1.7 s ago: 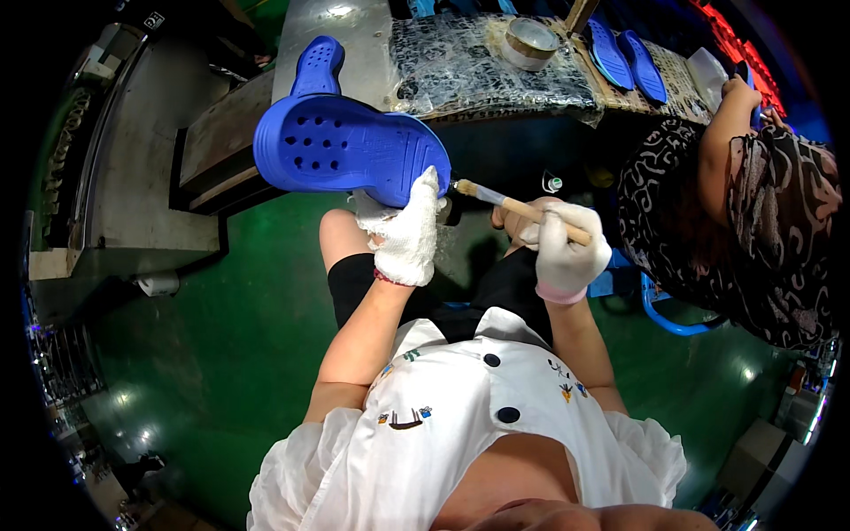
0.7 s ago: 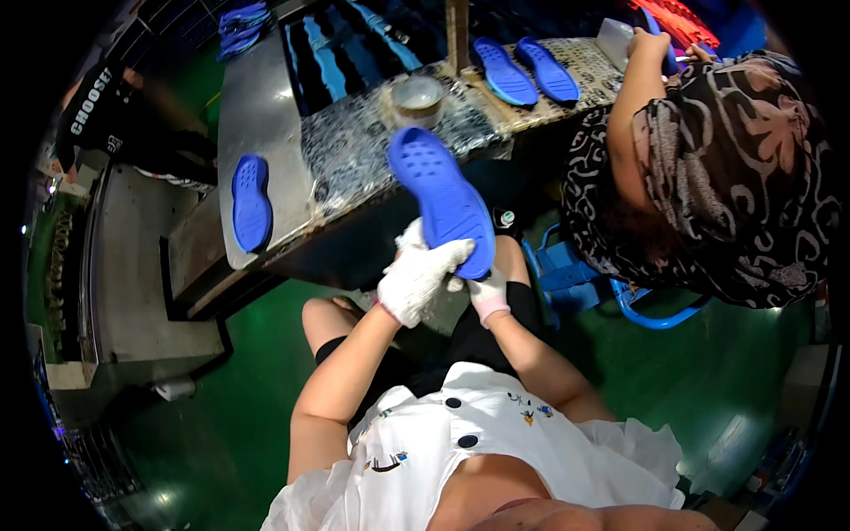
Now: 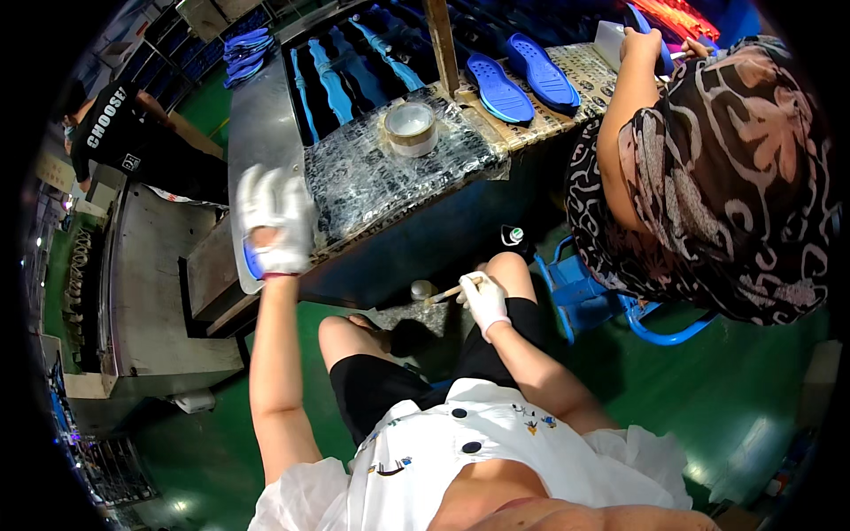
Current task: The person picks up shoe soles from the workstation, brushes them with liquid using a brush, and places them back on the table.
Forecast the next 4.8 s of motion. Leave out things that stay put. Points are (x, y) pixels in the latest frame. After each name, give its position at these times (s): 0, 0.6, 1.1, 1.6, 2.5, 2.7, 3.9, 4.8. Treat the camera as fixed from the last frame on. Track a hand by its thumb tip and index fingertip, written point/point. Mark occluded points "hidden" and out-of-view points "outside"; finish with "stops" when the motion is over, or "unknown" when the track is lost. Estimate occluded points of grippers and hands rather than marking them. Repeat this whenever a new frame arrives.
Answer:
wooden-handled brush: (450, 292) (452, 288) (431, 274) (407, 306) (423, 299) (446, 279) (438, 302) hidden
blue shoe sole: (251, 259) (236, 270) (243, 327) (282, 325) (274, 322) (301, 289) (503, 92) (503, 92)
left hand: (294, 183)/(279, 174) (227, 286)/(248, 289) (280, 308)/(271, 310) (326, 312)/(306, 307) (313, 309)/(297, 308) (346, 292)/(327, 286) (424, 328)/(414, 330) (454, 329)/(455, 328)
right hand: (462, 279)/(461, 284) (466, 278)/(464, 278) (460, 274)/(457, 262) (427, 310)/(421, 304) (444, 299)/(437, 294) (466, 276)/(464, 273) (437, 306)/(437, 299) (436, 320)/(438, 311)

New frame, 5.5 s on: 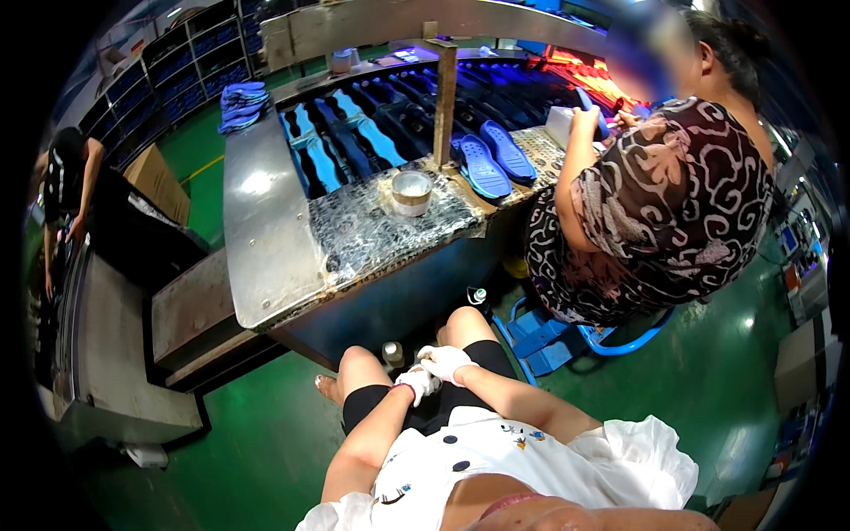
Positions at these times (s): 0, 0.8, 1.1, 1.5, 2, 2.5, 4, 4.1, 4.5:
left hand: (436, 381)/(436, 377) (433, 381)/(428, 374) (431, 383)/(428, 378) (431, 379)/(429, 374) (430, 371)/(428, 361) (424, 376)/(424, 367) (422, 380)/(420, 378) (420, 373)/(418, 372) (340, 260)/(328, 237)

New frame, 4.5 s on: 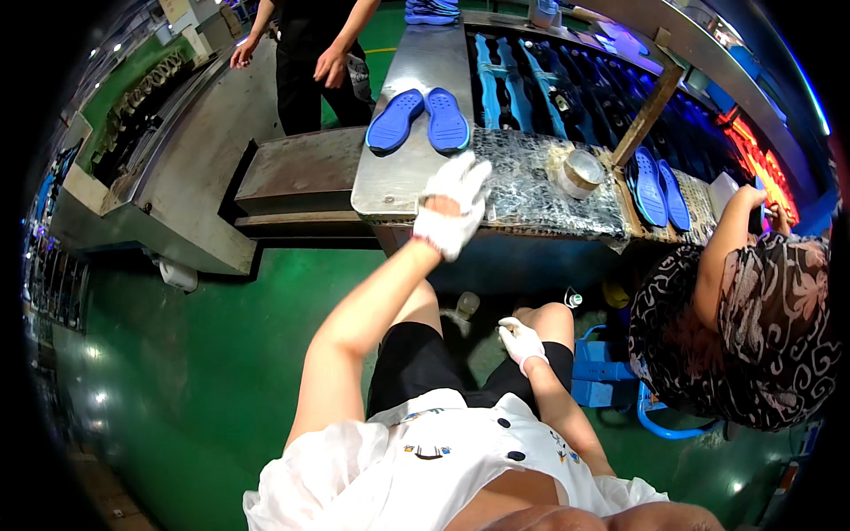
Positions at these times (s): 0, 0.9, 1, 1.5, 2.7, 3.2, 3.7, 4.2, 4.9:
wooden-handled brush: hidden (592, 238) (609, 204) (597, 155) (598, 298) (537, 314) (545, 313) (530, 318) (497, 327)
blue shoe sole: (446, 119) (459, 160) (455, 160) (464, 159) (457, 216) (452, 220) (454, 224) (449, 190) (631, 238)
blue shoe sole: (394, 121) (411, 147) (408, 145) stops
left hand: (482, 199)/(482, 171) (439, 204)/(428, 200) (442, 204)/(432, 196) (445, 211)/(441, 198) (482, 249)/(471, 228) (485, 264)/(461, 239) (489, 268)/(465, 239) (460, 195)/(456, 196) (649, 249)/(638, 250)
right hand: (498, 330)/(498, 324) (629, 249)/(619, 240) (637, 223)/(629, 215) (600, 154)/(602, 153) (628, 303)/(624, 290) (549, 317)/(554, 310) (555, 311)/(558, 306) (553, 313)/(549, 312) (512, 315)/(508, 318)

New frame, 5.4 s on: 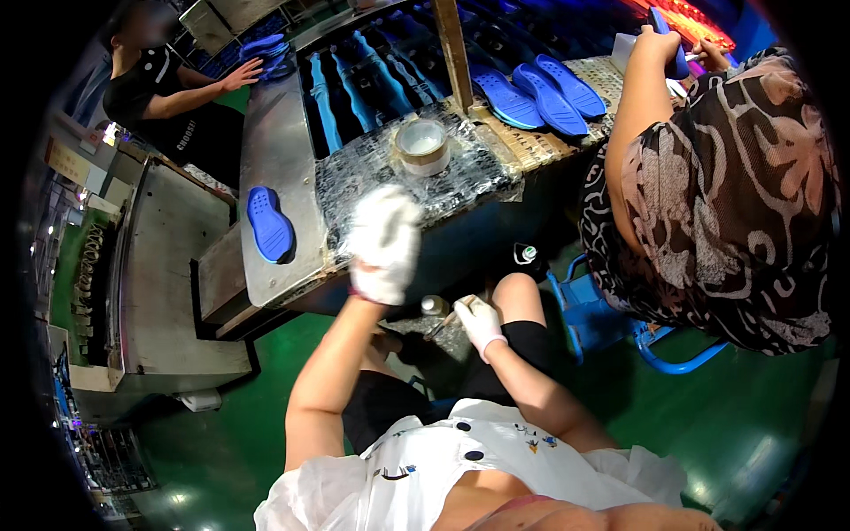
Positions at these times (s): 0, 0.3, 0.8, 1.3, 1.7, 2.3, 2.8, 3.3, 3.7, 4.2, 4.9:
wooden-handled brush: (448, 320) (449, 323) (458, 321) (446, 298) (407, 334) (404, 345) (453, 324) (450, 325) (448, 325) (438, 324) (428, 327)
blue shoe sole: (270, 223) (271, 224) (236, 287) (264, 303) (289, 313) (293, 311) (268, 316) (382, 285) (512, 178) (510, 89) (510, 109)
left hand: (412, 212)/(405, 201) (258, 224)/(243, 244) (233, 297)/(237, 294) (292, 314)/(272, 323) (326, 327)/(297, 336) (330, 326)/(302, 334) (278, 327)/(279, 316) (389, 299)/(394, 296) (522, 201)/(506, 205) (516, 103)/(493, 118) (519, 113)/(508, 122)
right hand: (457, 303)/(457, 307) (458, 305)/(459, 310) (465, 304)/(465, 307) (471, 301)/(466, 287) (428, 339)/(422, 328) (430, 345)/(416, 340) (472, 310)/(472, 310) (463, 310)/(469, 302) (458, 311)/(459, 311) (449, 311)/(448, 314) (439, 315)/(440, 317)

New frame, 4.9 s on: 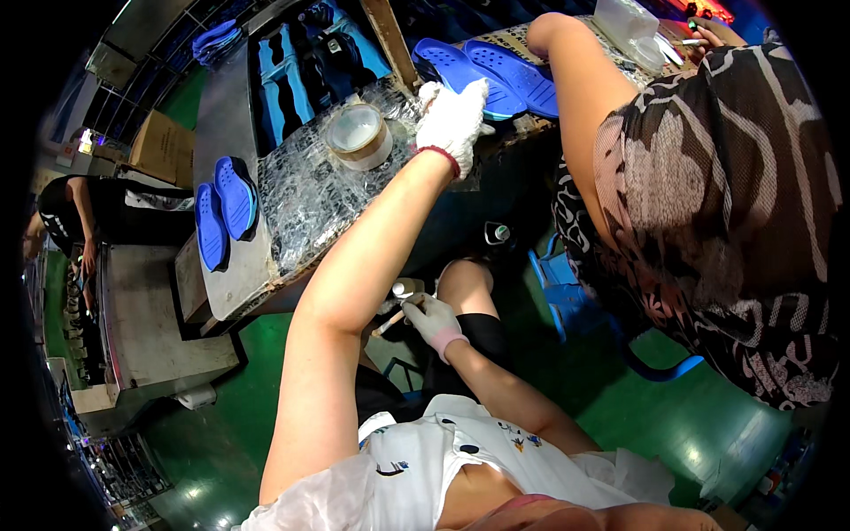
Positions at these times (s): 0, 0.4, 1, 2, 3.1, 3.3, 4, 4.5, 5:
wooden-handled brush: (396, 317) (397, 316) (400, 316) (418, 310) (347, 364) (353, 365) (353, 364) (369, 358) (427, 298)
blue shoe sole: (467, 77) (466, 97) stops
blue shoe sole: (235, 196) (235, 196) (235, 196) (255, 260) (257, 338) (258, 337) (259, 339) (245, 341) (219, 357)
left hand: (479, 81)/(469, 92) (446, 131)/(424, 113) (249, 245)/(242, 241) (267, 298)/(267, 296) (289, 338)/(263, 331) (290, 336)/(265, 329) (295, 335)/(262, 330) (272, 335)/(249, 330) (211, 364)/(227, 350)
right hand: (406, 305)/(408, 305) (407, 302)/(408, 302) (406, 302)/(408, 304) (424, 299)/(426, 298) (369, 368)/(355, 368) (373, 368)/(358, 369) (383, 365)/(361, 366) (392, 355)/(376, 357) (439, 286)/(438, 284)

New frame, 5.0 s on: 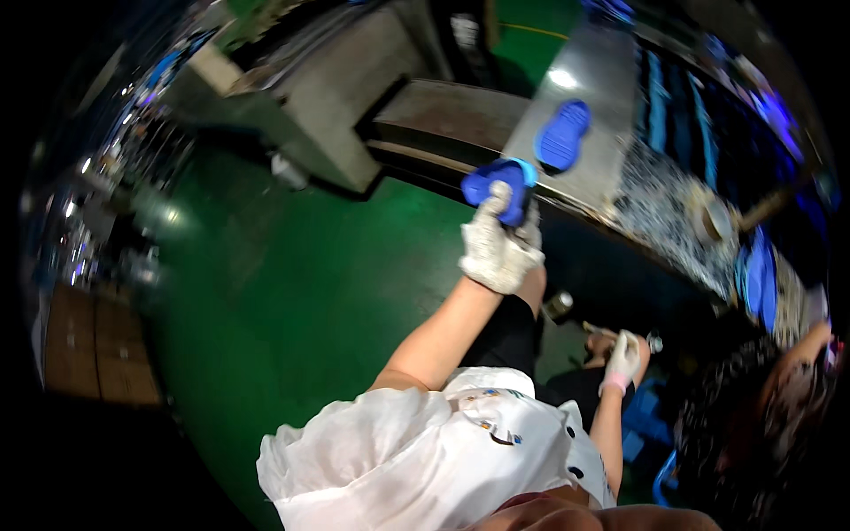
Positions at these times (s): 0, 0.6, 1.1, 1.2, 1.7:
blue shoe sole: (499, 189) (580, 203) (618, 229) (619, 231) (635, 246)
left hand: (504, 186)/(523, 197) (600, 234)/(583, 209) (629, 272)/(614, 222) (627, 274)/(615, 220) (633, 284)/(614, 245)

